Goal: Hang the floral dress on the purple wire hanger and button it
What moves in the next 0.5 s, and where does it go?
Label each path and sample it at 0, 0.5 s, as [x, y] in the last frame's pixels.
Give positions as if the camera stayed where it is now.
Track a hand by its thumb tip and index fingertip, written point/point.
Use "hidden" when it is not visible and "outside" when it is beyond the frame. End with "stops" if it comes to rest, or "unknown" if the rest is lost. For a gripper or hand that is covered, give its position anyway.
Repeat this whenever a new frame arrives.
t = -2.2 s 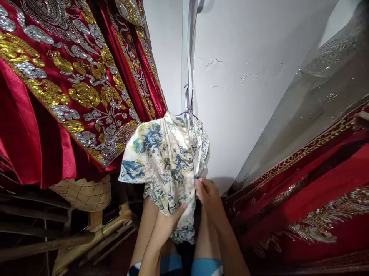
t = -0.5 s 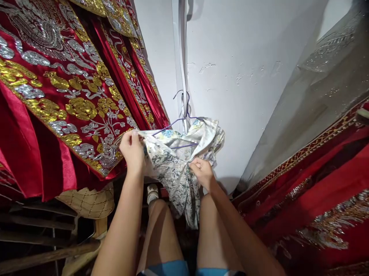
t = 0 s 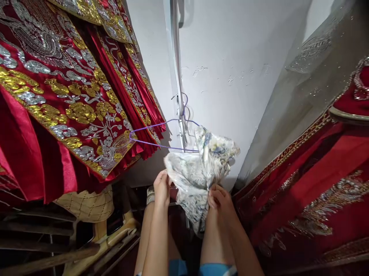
white and blue floral dress: [198, 175] [188, 214]
left hand: [168, 170]/[168, 172] [191, 179]/[194, 174]

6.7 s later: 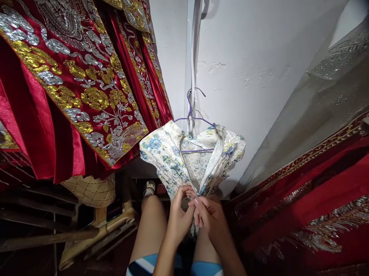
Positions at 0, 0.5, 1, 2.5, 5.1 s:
white and blue floral dress: [187, 167] [185, 163] [188, 163] [186, 165] [198, 213]
left hand: [192, 198]/[193, 193] [193, 197]/[194, 195] [192, 195]/[192, 194] [201, 204]/[199, 200] [194, 195]/[199, 199]
right hand: [195, 197]/[188, 210] [198, 189]/[190, 201] [194, 176]/[189, 190] [201, 134]/[195, 144] unknown

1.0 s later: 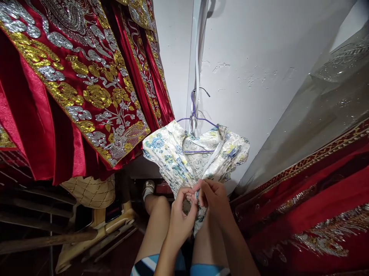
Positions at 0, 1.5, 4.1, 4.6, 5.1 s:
white and blue floral dress: [191, 164] [190, 166] [203, 216] [202, 200] [190, 178]
left hand: [195, 197]/[196, 196] [204, 206]/[202, 202] [198, 197]/[203, 201] [196, 191]/[194, 192] [159, 169]/[160, 170]
right hand: [198, 177]/[192, 191] [207, 134]/[200, 145] unknown

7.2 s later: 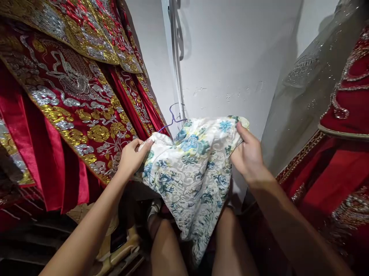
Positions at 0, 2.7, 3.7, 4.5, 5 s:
white and blue floral dress: [192, 172] [177, 184] [192, 178] [188, 185] [190, 174]
left hand: [151, 143]/[145, 151] [166, 213]/[171, 205] [206, 215]/[207, 224] [186, 157]/[190, 155] [145, 165]/[144, 166]
right hand: [236, 125]/[225, 124] [187, 208]/[188, 219] [194, 177]/[196, 184] [190, 159]/[192, 164] [196, 193]/[197, 198]

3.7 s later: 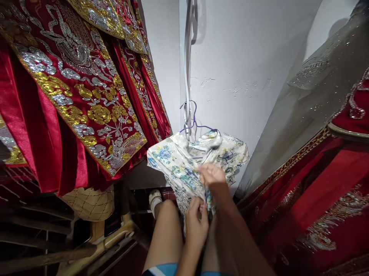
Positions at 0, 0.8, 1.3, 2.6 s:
white and blue floral dress: [193, 169] [192, 175] [191, 165] [191, 236]
left hand: [204, 205]/[205, 213] [193, 147]/[196, 146] [145, 154]/[144, 154] [187, 207]/[188, 198]
right hand: [196, 168]/[198, 175] [196, 150]/[196, 155] [197, 183]/[197, 189] unknown

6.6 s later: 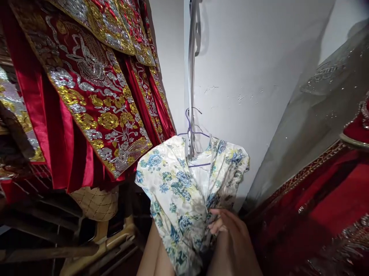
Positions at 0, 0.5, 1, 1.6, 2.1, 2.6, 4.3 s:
white and blue floral dress: [187, 195] [181, 191] [190, 177] [196, 187] [180, 174] [197, 189] [188, 221]
right hand: [221, 213]/[210, 214] [204, 207]/[204, 224] [191, 207]/[190, 222] [193, 146]/[189, 152] [191, 168]/[193, 176] [201, 203]/[201, 216] [207, 182]/[210, 192]

